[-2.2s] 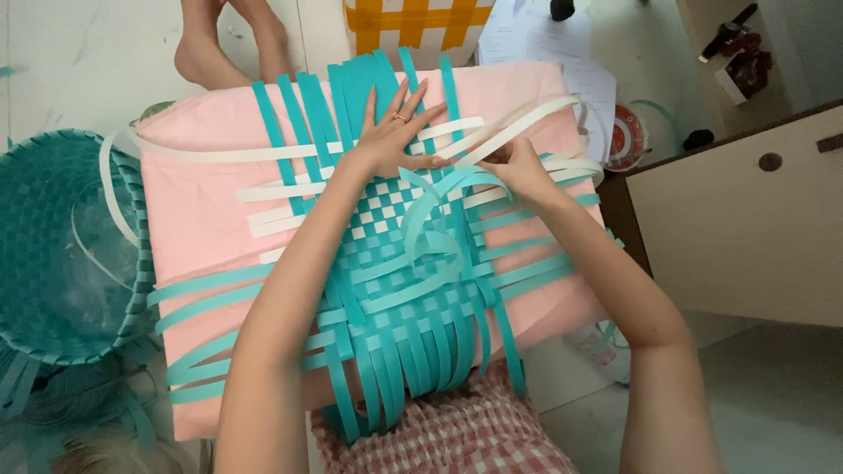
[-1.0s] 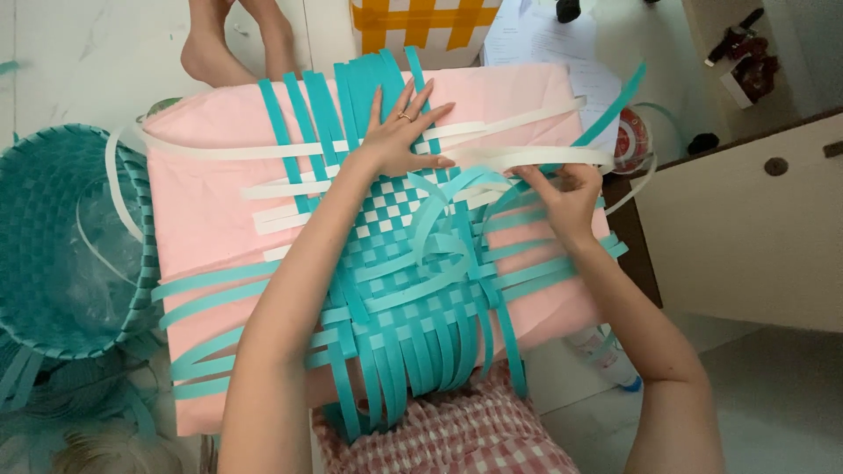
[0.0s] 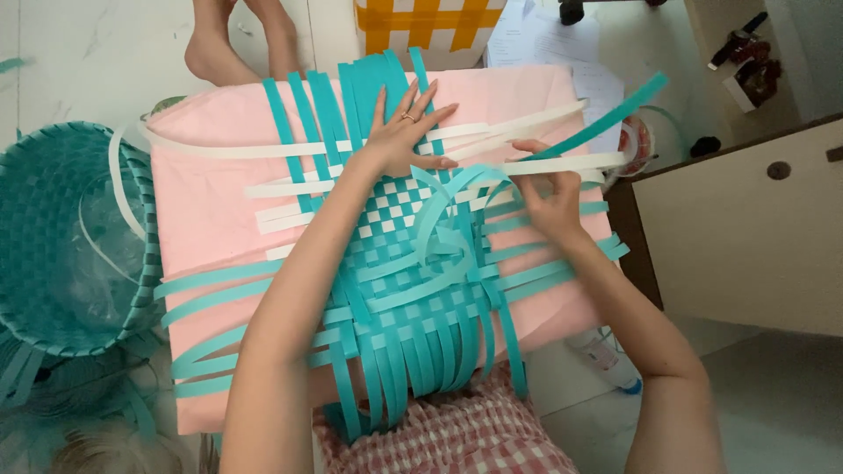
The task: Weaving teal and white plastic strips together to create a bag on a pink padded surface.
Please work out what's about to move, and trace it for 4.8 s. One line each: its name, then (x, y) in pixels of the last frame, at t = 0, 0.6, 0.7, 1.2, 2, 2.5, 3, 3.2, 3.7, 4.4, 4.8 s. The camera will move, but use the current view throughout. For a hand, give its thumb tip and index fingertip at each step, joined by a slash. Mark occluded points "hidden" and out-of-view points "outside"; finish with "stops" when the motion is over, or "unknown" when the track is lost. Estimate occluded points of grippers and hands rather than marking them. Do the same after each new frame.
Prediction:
teal plastic strip: (547, 154) (469, 137) stops
white plastic strip: (468, 150) (468, 150) (468, 150) (455, 157) stops
white plastic strip: (520, 167) (499, 138) (507, 154) (514, 168) stops
left hand: (452, 170)/(451, 105) (438, 141)/(447, 108) (434, 142)/(444, 124) (437, 147)/(455, 139) (436, 170)/(448, 145) (436, 167)/(447, 146) (429, 159)/(449, 138) stops
right hand: (513, 172)/(513, 157) (477, 136)/(481, 121) (474, 130)/(480, 118) (475, 135)/(491, 141) (480, 145)/(481, 129) (488, 149)/(487, 139) (493, 146)/(489, 136) (490, 148)/(489, 139) (489, 150)/(488, 142) (541, 179)/(537, 149) (538, 213)/(521, 186)

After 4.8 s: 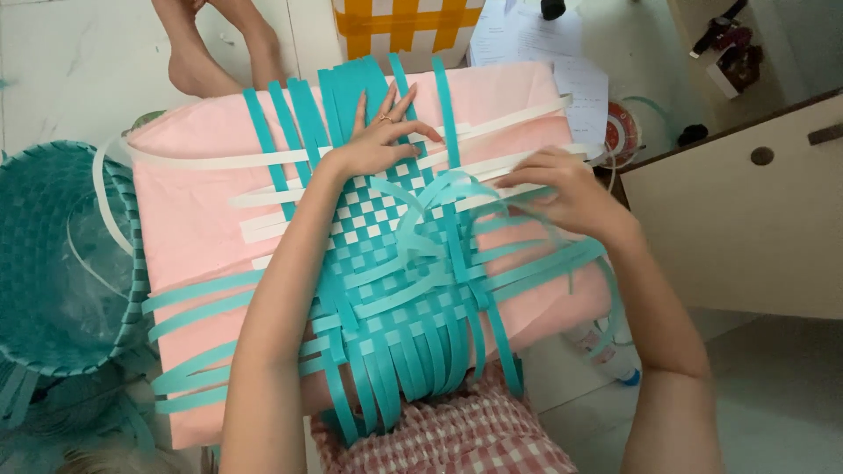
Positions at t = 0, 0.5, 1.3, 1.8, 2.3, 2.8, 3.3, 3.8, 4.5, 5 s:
teal plastic strip: (452, 142) (452, 142) (452, 142) (452, 142) (452, 142) (452, 142) (514, 149) (539, 148) (450, 143) (452, 143)
teal plastic strip: (507, 200) (450, 164) (474, 166) (474, 166) (474, 166) (474, 166) (474, 166) (474, 166) (462, 180) (467, 163)
white plastic strip: (487, 167) (487, 167) (488, 166) (496, 164) (501, 151) (501, 143) (513, 166) (508, 194) (517, 147) (517, 147)
left hand: (412, 153)/(433, 141) (407, 141)/(420, 108) (408, 148)/(424, 112) (410, 151)/(425, 112) (416, 156)/(426, 114) (415, 160)/(425, 114) (420, 172)/(424, 120) (420, 171)/(422, 119) (416, 169)/(424, 117) (414, 161)/(423, 120)
right hand: (520, 209)/(503, 183) (454, 191)/(421, 158) (477, 162)/(486, 155) (481, 173)/(485, 159) (513, 144)/(523, 149) (462, 161)/(467, 138) (485, 178)/(484, 168) (483, 199)/(488, 185) (475, 171)/(474, 156) (490, 144)/(491, 137)

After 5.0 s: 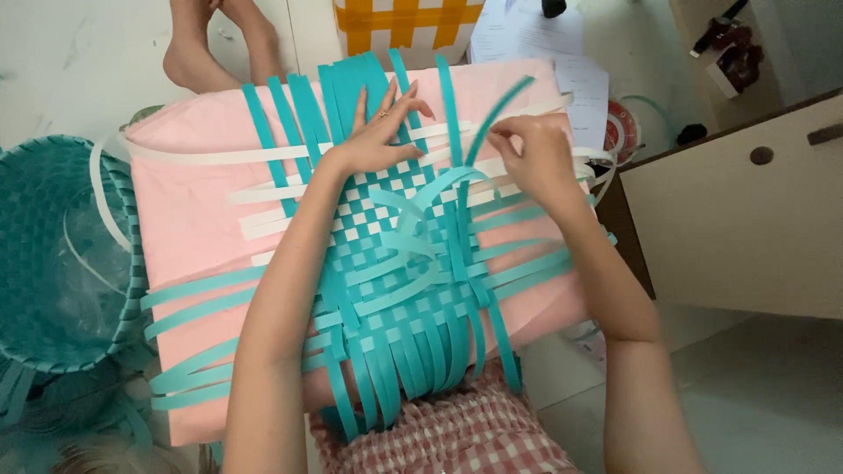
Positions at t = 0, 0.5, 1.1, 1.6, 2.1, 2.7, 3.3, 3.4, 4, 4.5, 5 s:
teal plastic strip: (454, 138) (448, 130) (503, 122) (517, 119) (503, 110) (494, 114) (490, 119) (490, 153) (463, 130) (487, 110) (491, 147)
white plastic strip: (437, 155) (437, 155) (437, 155) (445, 150) (432, 138) (431, 145) (432, 158) (435, 174) (436, 140) (438, 133) (432, 161)
left hand: (416, 156)/(425, 115) (412, 153)/(429, 140) (419, 169)/(433, 142) (411, 171)/(423, 150) (412, 168)/(422, 153) (405, 168)/(415, 159) (424, 154)/(422, 156) (421, 166)/(423, 160) (420, 147)/(433, 113) (416, 149)/(425, 142) (404, 149)/(418, 154)
right hand: (493, 139)/(494, 132) (439, 151)/(462, 134) (502, 120)/(500, 113) (509, 119)/(507, 124) (494, 117)/(523, 95) (482, 120)/(530, 80) (490, 126)/(493, 108) (486, 150)/(467, 126) (471, 127)/(466, 110) (479, 114)/(497, 82) (502, 146)/(495, 121)

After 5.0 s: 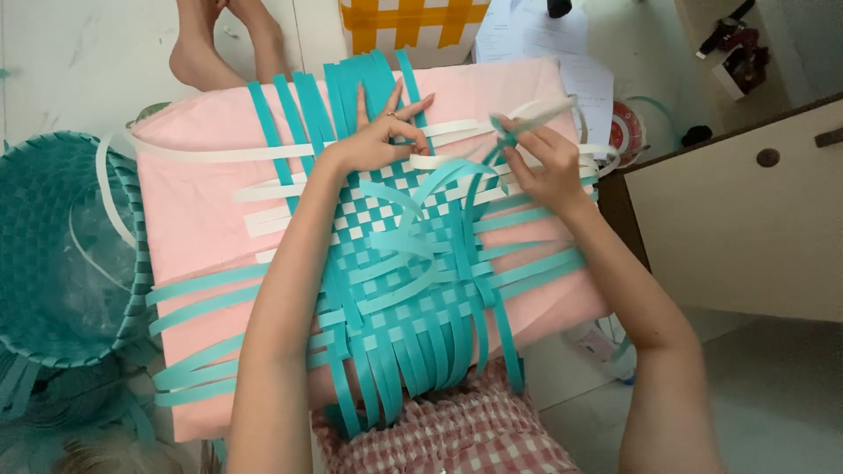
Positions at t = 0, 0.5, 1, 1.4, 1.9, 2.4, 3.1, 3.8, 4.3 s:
teal plastic strip: (498, 147) (475, 125) (499, 104) (477, 173) (496, 139) (500, 136) (467, 125) (465, 116) (462, 94)
teal plastic strip: (479, 175) (474, 157) stops
white plastic strip: (437, 162) (436, 137) (445, 138) (445, 139) (444, 141) (445, 140) (450, 149) stops
left hand: (410, 149)/(424, 154) (414, 153)/(426, 156) (414, 151)/(423, 153) (413, 151)/(423, 155) (415, 151)/(422, 152) (419, 151)/(424, 151) (417, 155)/(438, 101) (421, 162)/(439, 104) (426, 161)/(442, 116)
right hand: (508, 147)/(502, 122) (498, 126)/(499, 103) (505, 93)/(501, 107) (512, 168)/(508, 167) (500, 128)/(500, 137) (507, 128)/(510, 141) (481, 125)/(494, 129) (473, 119)/(484, 134) (482, 105)/(478, 92)

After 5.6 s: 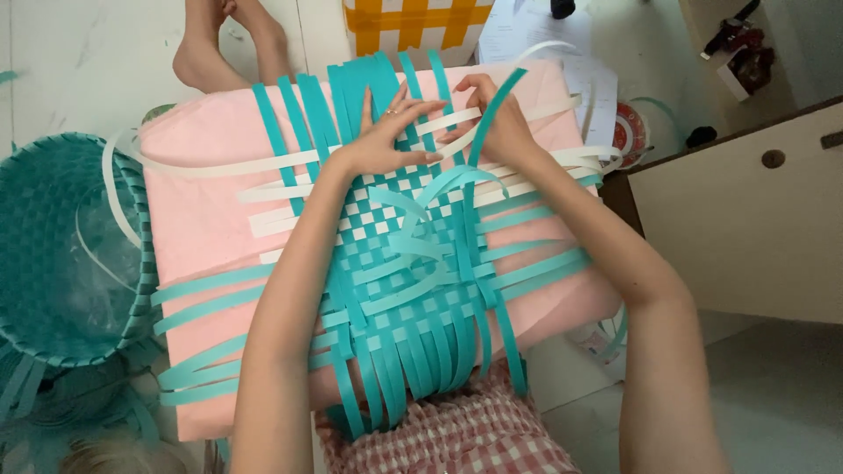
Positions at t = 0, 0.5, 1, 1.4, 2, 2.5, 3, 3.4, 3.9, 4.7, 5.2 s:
left hand: (433, 160)/(440, 106) (446, 172)/(445, 106) (459, 165)/(458, 100) (468, 168)/(451, 102) (463, 164)/(445, 102) (381, 92)/(376, 68) (252, 151)/(266, 137) (241, 158)/(252, 153) (221, 152)/(197, 174) (216, 150)/(186, 170) (218, 149)/(191, 164)
right hand: (446, 140)/(462, 92) (470, 151)/(467, 98) (452, 161)/(469, 90) (457, 164)/(460, 97) (462, 168)/(454, 122) (470, 163)/(460, 129) (463, 133)/(461, 116) (463, 118)/(479, 119) (477, 121)/(493, 117) (500, 122)/(507, 121) (499, 123)/(507, 122)

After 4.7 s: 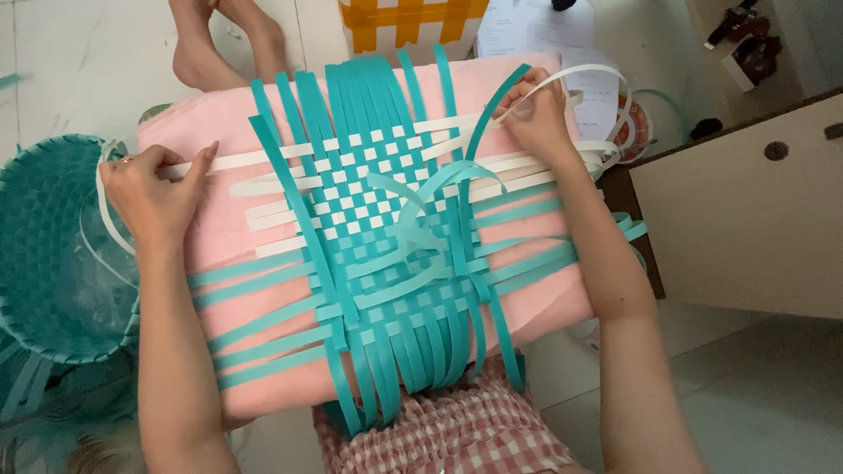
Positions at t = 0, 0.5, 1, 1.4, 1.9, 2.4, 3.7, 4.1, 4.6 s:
left hand: (210, 149)/(180, 169) (211, 147)/(184, 163) (211, 142)/(188, 151) (207, 136)/(188, 145) (206, 136)/(185, 137) (275, 175)/(262, 144) (467, 204)/(470, 147) (472, 204)/(471, 145) (467, 194)/(470, 146)
right hand: (497, 115)/(503, 114) (495, 116)/(504, 115) (494, 116)/(505, 112) (493, 116)/(504, 113) (495, 115)/(506, 110) (498, 184)/(491, 156) (474, 199)/(465, 159) (476, 197)/(467, 157) (480, 195)/(466, 157)

